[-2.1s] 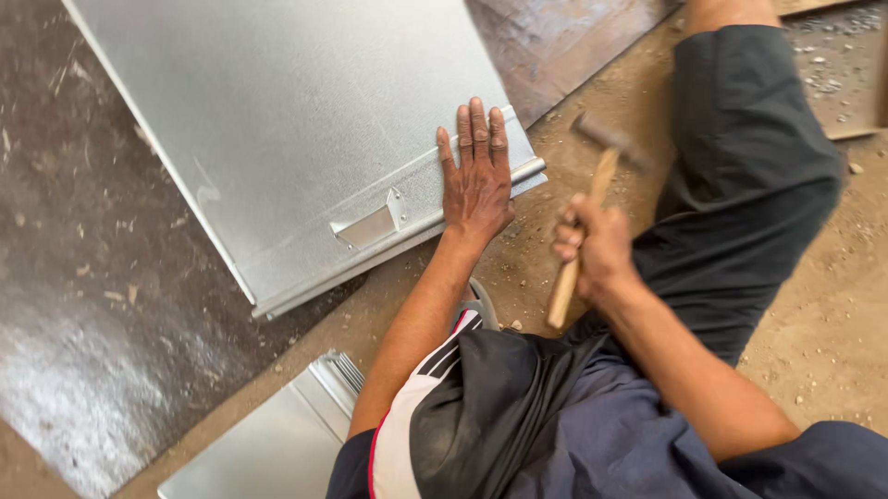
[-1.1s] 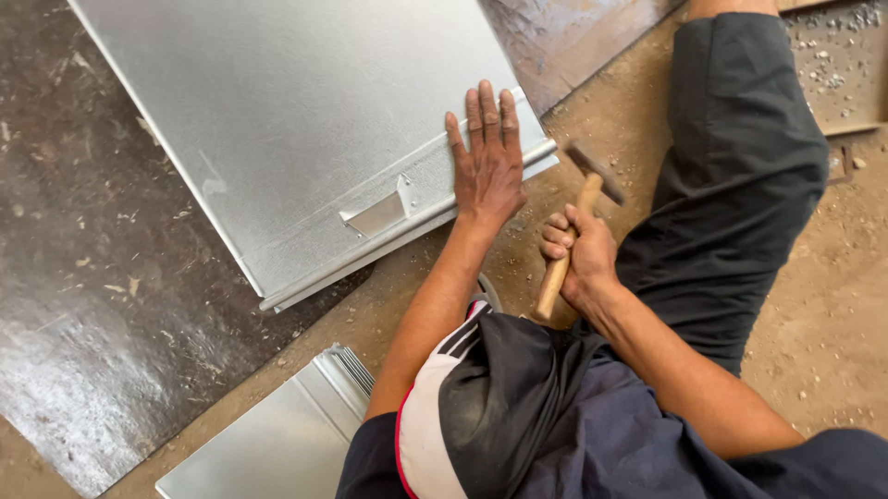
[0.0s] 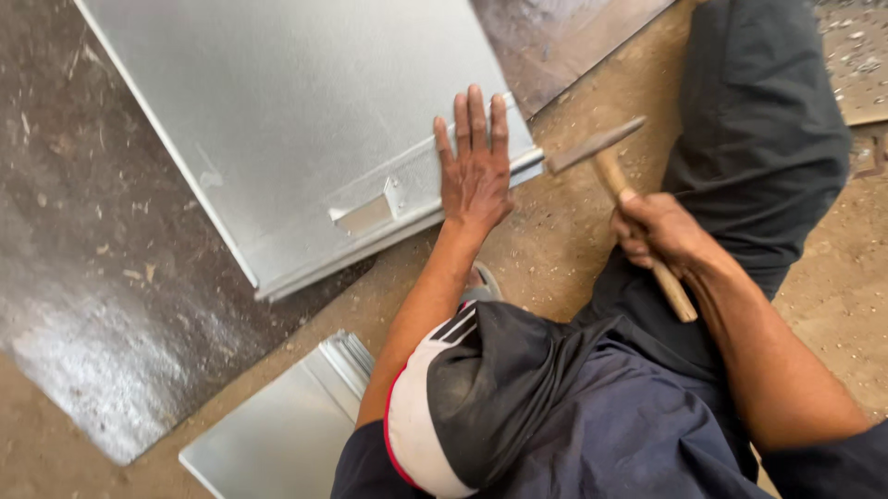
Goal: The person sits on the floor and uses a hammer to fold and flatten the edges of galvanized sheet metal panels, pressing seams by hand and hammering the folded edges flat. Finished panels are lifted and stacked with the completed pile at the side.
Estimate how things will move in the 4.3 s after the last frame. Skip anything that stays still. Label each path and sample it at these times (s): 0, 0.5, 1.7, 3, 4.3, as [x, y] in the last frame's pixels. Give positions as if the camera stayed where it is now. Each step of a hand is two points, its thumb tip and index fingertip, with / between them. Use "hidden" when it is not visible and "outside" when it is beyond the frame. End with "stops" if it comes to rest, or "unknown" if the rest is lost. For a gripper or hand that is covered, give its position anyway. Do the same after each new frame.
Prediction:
wooden-handled hammer: [629, 208] [615, 211] [559, 227] stops
small thin metal pin: hidden hidden [858, 145] [555, 158] [542, 174]
left hand: [498, 180]/[492, 91] [500, 189]/[490, 104] [524, 258]/[526, 225] [514, 188]/[504, 154] [510, 194]/[506, 158]
right hand: [622, 191]/[627, 229] [617, 196]/[619, 234] [870, 156]/outside [570, 163]/[570, 153] [562, 162]/[555, 168]

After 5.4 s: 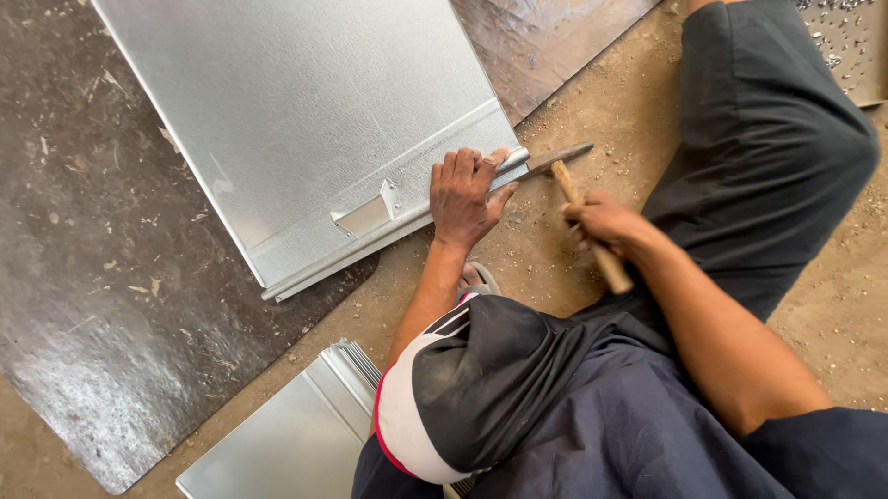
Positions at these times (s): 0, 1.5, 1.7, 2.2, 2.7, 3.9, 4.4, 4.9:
wooden-handled hammer: [581, 211] [601, 219] [628, 192] [607, 210] [591, 220] [581, 204] stops
galvanized sheet metal panel with handle: [312, 114] [312, 114] [312, 114] [312, 114] [312, 114] [314, 101] [400, 49] [398, 8]
left hand: [516, 190]/[503, 150] [514, 191]/[501, 159] [511, 191]/[499, 159] [511, 193]/[499, 161] [511, 195]/[498, 162] [369, 196]/[349, 198] [461, 127]/[443, 87] [331, 357]/[334, 311]
right hand: [558, 205]/[564, 218] [597, 219]/[607, 244] [605, 212]/[608, 237] [590, 216]/[598, 241] [578, 224]/[586, 249] [520, 237]/[519, 226] [485, 143]/[487, 150] [643, 20]/[648, 10]

